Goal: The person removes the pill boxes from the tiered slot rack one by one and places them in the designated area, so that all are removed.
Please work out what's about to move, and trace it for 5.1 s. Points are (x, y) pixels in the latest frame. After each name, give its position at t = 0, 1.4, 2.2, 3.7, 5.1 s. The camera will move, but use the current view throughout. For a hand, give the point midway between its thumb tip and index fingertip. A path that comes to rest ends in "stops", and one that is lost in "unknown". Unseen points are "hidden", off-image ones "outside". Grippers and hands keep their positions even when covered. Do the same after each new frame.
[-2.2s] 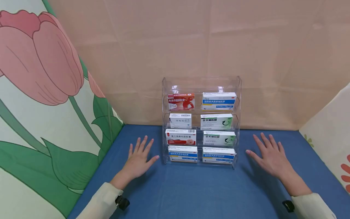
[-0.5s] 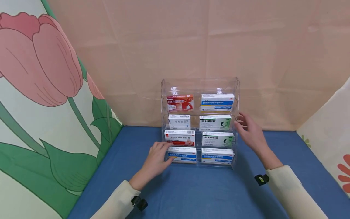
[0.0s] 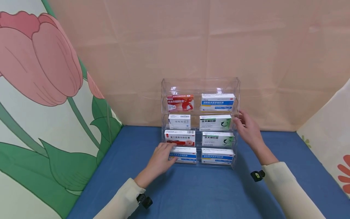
white and blue pill box: (182, 155) (183, 152) (161, 160) (145, 157) (147, 154)
left hand: (175, 151) (174, 148) (152, 155) (139, 149) (140, 147)

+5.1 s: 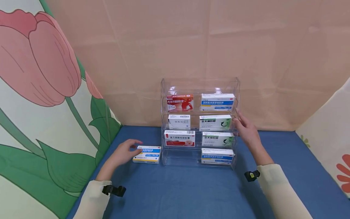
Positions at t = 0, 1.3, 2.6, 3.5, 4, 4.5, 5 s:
white and blue pill box: (218, 156) (218, 156) (218, 156) (218, 156) (212, 153) (199, 159) (182, 164)
left hand: (140, 147) (183, 159) (203, 152) (205, 153) (198, 149) (185, 154) (169, 158)

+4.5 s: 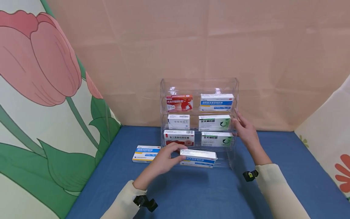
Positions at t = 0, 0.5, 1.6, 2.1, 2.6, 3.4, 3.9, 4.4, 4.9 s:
white and blue pill box: (198, 158) (181, 164) (151, 174) (144, 176) stops
left hand: (184, 153) (169, 157) (140, 164) (133, 165) (130, 166) (130, 166) (132, 161) (146, 155) (166, 153)

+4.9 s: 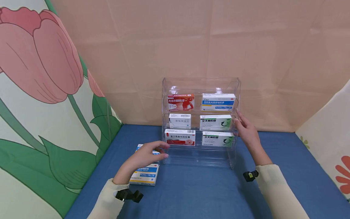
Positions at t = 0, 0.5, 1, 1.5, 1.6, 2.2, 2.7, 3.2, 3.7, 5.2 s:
white and green pill box: (218, 139) (218, 139) (218, 139) (218, 139) (218, 139) (219, 140) (220, 141) (221, 139) (218, 136) (191, 168)
left hand: (167, 152) (184, 145) (197, 140) (204, 137) (206, 137) (207, 137) (206, 139) (208, 136) (205, 135) (177, 159)

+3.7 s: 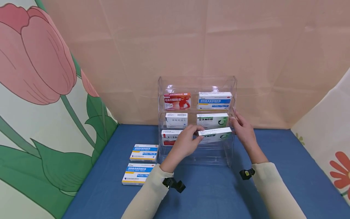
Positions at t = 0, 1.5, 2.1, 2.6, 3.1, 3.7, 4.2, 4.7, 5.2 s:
white and green pill box: (215, 135) (188, 167) (180, 175) (178, 177) stops
left hand: (202, 134) (174, 159) (167, 166) (167, 167) (166, 168) (164, 165) (164, 152) (165, 140) (167, 133)

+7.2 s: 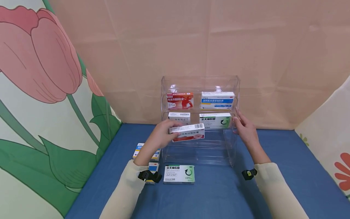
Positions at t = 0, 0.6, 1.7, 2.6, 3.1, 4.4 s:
white and red pill box: (187, 133) (199, 145) (215, 165) (219, 176) (220, 177) (220, 179)
left hand: (179, 130) (190, 142) (207, 160) (211, 167) (210, 169) (203, 129)

